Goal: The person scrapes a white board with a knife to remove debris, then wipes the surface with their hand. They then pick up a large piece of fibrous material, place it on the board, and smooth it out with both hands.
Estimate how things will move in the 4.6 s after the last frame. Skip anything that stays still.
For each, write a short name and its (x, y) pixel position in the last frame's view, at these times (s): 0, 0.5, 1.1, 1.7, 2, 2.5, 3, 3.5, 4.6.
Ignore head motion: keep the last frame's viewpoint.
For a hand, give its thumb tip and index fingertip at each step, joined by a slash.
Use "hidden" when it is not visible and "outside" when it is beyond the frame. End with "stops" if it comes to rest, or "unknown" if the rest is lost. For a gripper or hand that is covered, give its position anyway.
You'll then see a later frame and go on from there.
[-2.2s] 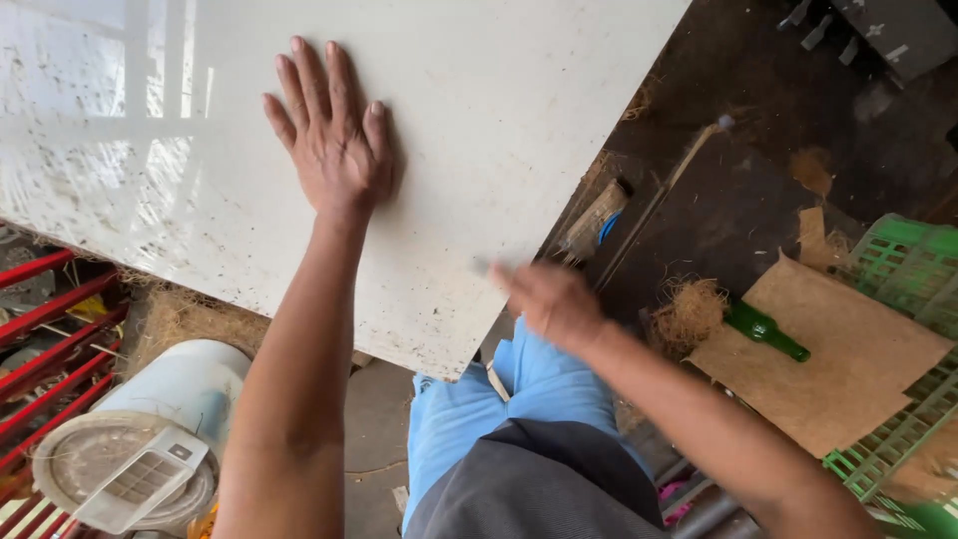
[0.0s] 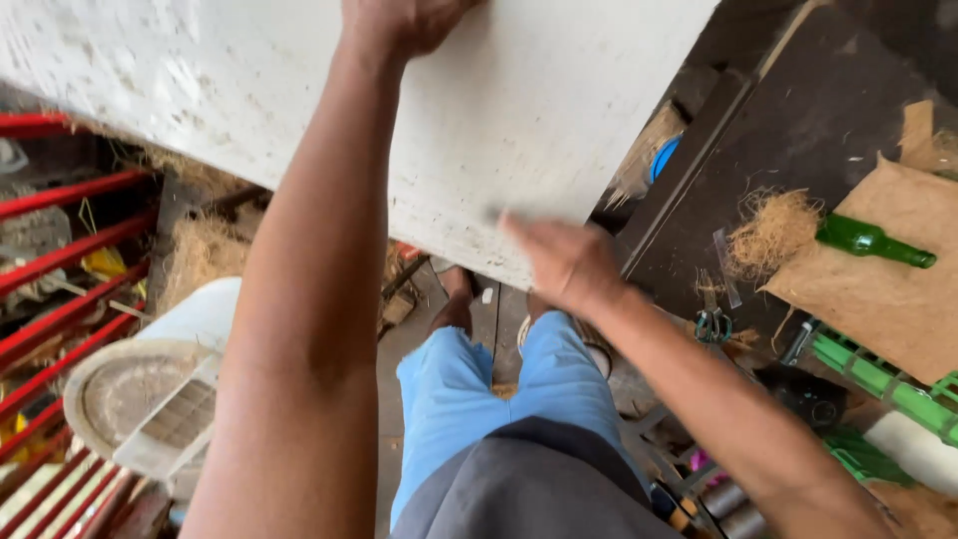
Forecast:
black-handled kitchen knife: (497, 217) (569, 151) (559, 195) outside outside (307, 70) (323, 136) (357, 140) (302, 49)
right hand: (527, 236)/(494, 218) (594, 170)/(578, 145) (580, 221)/(571, 193) outside outside (358, 79)/(310, 66) (373, 141)/(330, 139) (394, 139)/(357, 134) (342, 59)/(296, 40)

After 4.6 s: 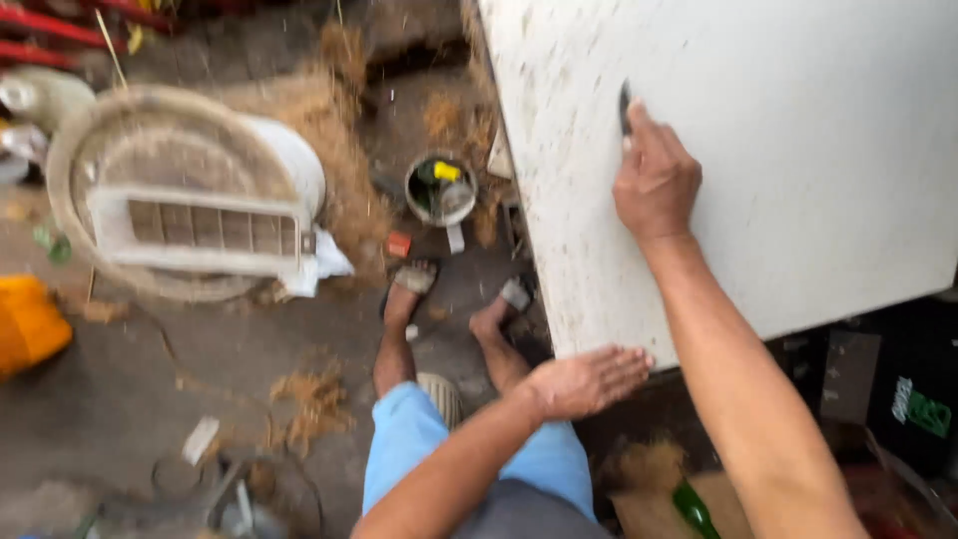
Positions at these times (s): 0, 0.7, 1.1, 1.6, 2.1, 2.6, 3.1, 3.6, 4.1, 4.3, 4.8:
black-handled kitchen knife: (624, 112) (529, 134) (629, 59) (653, 25) (568, 45) (524, 81) (526, 83) (541, 97) (528, 76) (688, 145) (710, 144)
left hand: (623, 390)/(644, 377) (614, 387)/(647, 370) (614, 382)/(648, 369) (616, 389)/(647, 370) (616, 389)/(648, 373) (620, 393)/(653, 380) (612, 390)/(644, 374) (611, 389)/(646, 374) (611, 391)/(644, 375) (627, 373)/(663, 348) (554, 178)/(514, 112)
right hand: (635, 142)/(632, 106) (571, 158)/(530, 134) (640, 96)/(636, 50) (660, 61)/(661, 17) (612, 84)/(571, 34) (566, 101)/(531, 88) (568, 120)/(536, 88) (582, 131)/(549, 98) (571, 111)/(533, 80) (686, 95)/(692, 42) (722, 83)/(724, 52)

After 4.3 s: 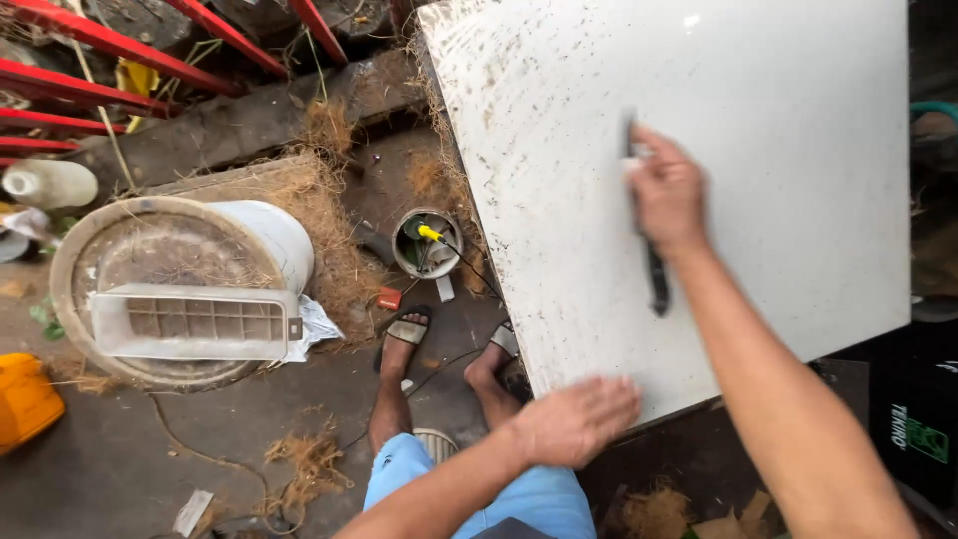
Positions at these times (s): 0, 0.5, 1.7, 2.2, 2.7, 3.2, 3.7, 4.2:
black-handled kitchen knife: (641, 217) (661, 213) (657, 210) (652, 216) (649, 211) (646, 213) (646, 214) (684, 115)
left hand: (608, 434)/(639, 407) (520, 256)/(479, 200) (572, 267)/(535, 188) (543, 333)/(564, 287) (590, 450)/(604, 422) (587, 398)/(609, 361) (567, 293)/(565, 221) (607, 279)/(605, 225)
right hand: (633, 174)/(632, 130) (663, 162)/(662, 135) (667, 160)/(669, 133) (667, 168)/(666, 137) (666, 165)/(667, 135) (665, 164)/(673, 136) (668, 165)/(670, 136) (693, 131)/(694, 93)

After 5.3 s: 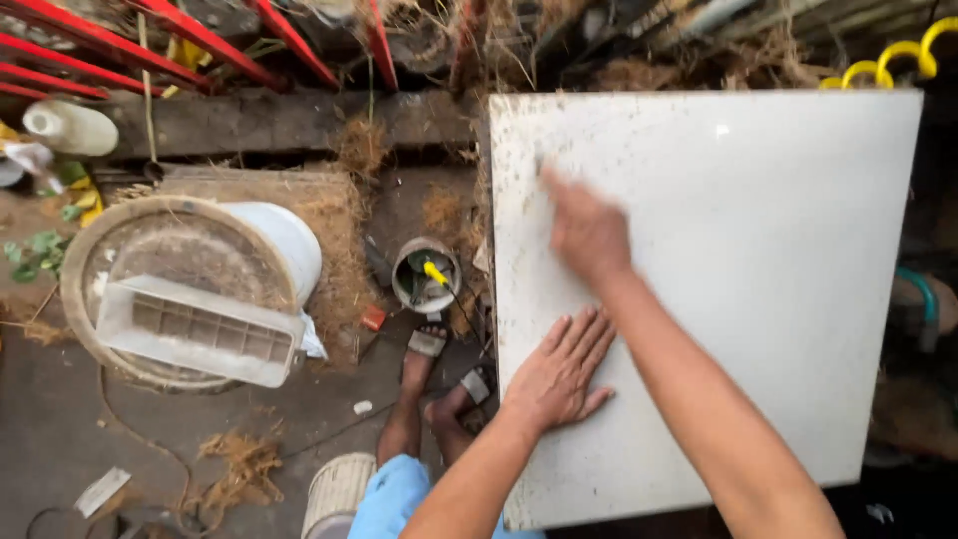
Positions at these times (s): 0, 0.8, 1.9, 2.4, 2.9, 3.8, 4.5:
black-handled kitchen knife: (545, 165) (542, 89) (506, 83) (505, 119) (516, 77) (480, 122) (454, 175)
right hand: (560, 199)/(540, 171) (558, 143)/(546, 95) (523, 118)/(503, 98) (525, 145)/(503, 118) (540, 111)/(515, 101) (511, 145)/(483, 132) (490, 206)/(458, 181)

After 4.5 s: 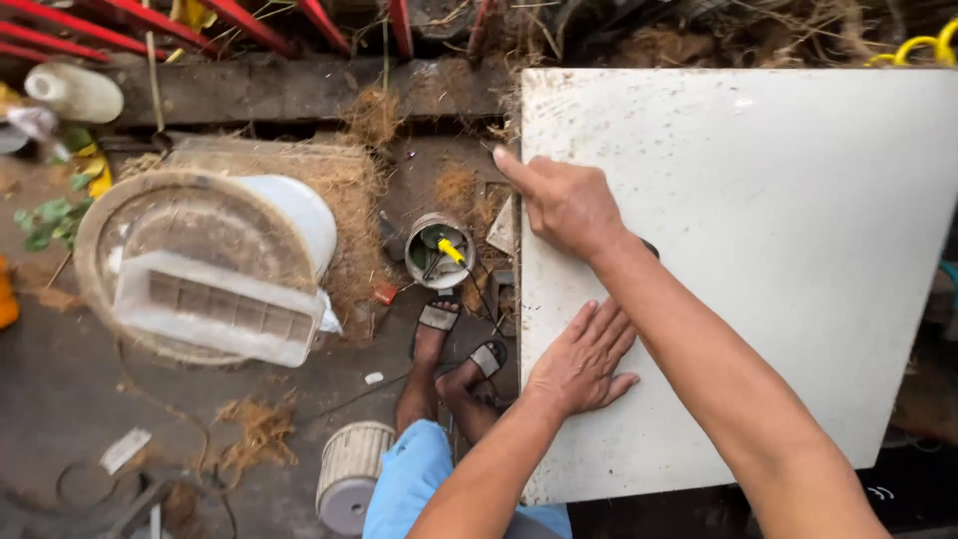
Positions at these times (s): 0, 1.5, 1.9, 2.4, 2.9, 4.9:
black-handled kitchen knife: (491, 148) (727, 237) (747, 270) (783, 483) (771, 516) (557, 506)
left hand: (636, 381)/(641, 318) (567, 65)/(535, 80) (670, 230)/(678, 153) (732, 319)/(760, 250) (803, 402)/(836, 339) (698, 403)/(717, 328)
right hand: (527, 182)/(495, 155) (757, 192)/(771, 162) (791, 226)/(806, 202) (826, 462)/(832, 448) (818, 497)/(822, 478) outside/(567, 520)

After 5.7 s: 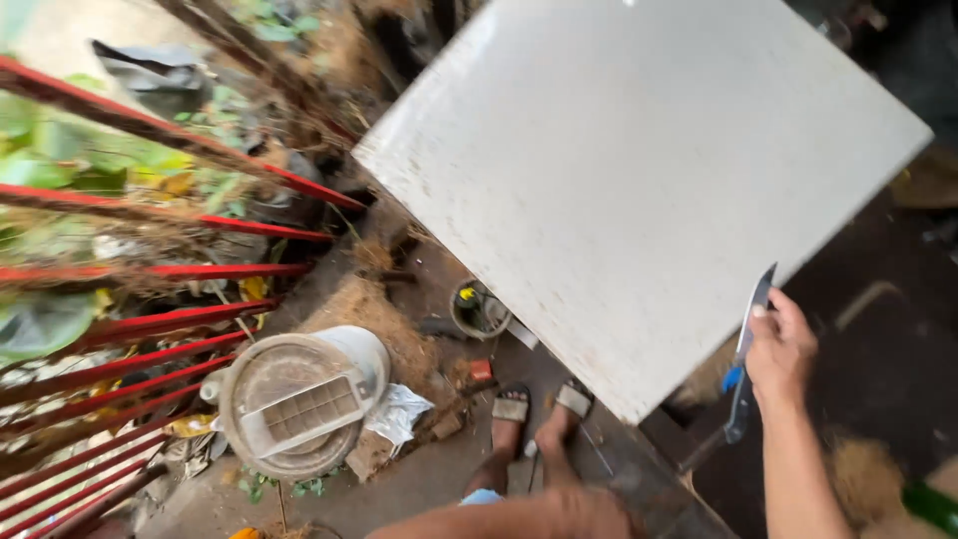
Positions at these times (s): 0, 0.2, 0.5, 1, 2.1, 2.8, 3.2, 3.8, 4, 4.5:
black-handled kitchen knife: (747, 347) (727, 293) (718, 257) (720, 245) (716, 246) (445, 46) (435, 65) (450, 47) (484, 32) (561, 71)
left hand: (563, 412)/(616, 446) (635, 412)/(637, 353) (555, 407)/(533, 368) (525, 221)/(487, 181) (341, 134)/(349, 167) (555, 281)/(506, 255) (555, 282)/(506, 255) (555, 284)/(507, 255) (555, 287)/(507, 259) (530, 223)/(497, 192)
right hand: (758, 315)/(767, 294) (734, 270)/(740, 246) (729, 242)/(729, 211) (725, 242)/(734, 211) (720, 240)/(728, 214) (474, 89)/(452, 62) (468, 82)/(443, 61) (470, 60)/(449, 35) (484, 53)/(465, 26) (555, 73)/(549, 43)

